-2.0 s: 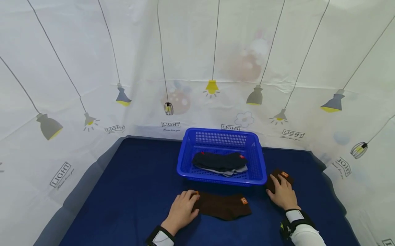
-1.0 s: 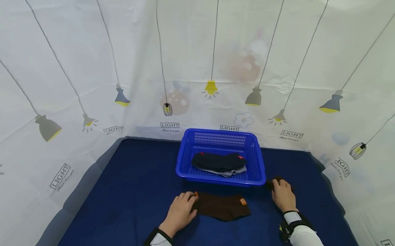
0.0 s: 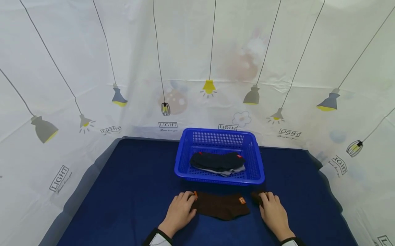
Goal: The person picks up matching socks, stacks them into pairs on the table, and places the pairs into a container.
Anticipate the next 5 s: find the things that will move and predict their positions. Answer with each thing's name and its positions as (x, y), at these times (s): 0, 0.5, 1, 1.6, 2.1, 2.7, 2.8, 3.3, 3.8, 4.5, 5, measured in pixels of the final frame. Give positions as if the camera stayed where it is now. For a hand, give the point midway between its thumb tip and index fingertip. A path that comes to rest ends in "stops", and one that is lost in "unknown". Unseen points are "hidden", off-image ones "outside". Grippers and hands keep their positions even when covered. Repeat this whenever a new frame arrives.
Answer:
brown sock with orange marks: (258, 197) (245, 198) (231, 197) (231, 196) (228, 198) stops
left hand: (197, 199) (198, 199) (198, 199) (199, 200) (204, 199) (215, 207) stops
right hand: (257, 197) (244, 198) (231, 197) (221, 203) (229, 194) stops

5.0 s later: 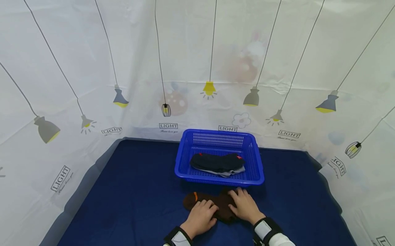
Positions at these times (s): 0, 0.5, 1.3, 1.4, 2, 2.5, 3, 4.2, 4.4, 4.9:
brown sock with orange marks: (226, 200) (226, 200) (226, 203) (226, 203) (213, 197) (205, 197) (213, 200) (216, 203) stops
left hand: (217, 210) (217, 210) (215, 208) (214, 207) (202, 193) (192, 193) (201, 196) (200, 199) (198, 201) (201, 203)
right hand: (228, 195) (230, 198) (229, 197) (229, 196) (219, 191) (212, 193) (224, 195) (232, 198) (230, 201) (229, 201)

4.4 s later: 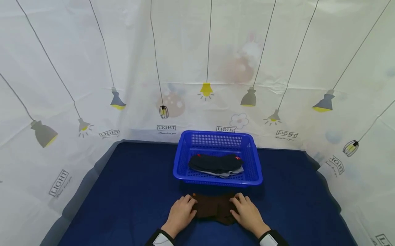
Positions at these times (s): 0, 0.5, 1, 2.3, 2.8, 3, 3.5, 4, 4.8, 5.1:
left hand: (197, 203) (200, 205) (195, 198) (198, 201) (202, 202) (201, 200) (193, 194) (200, 197) (193, 196) (192, 198)
right hand: (229, 202) (228, 202) (230, 200) (236, 199) (235, 200) (235, 199) (232, 201) (237, 200) stops

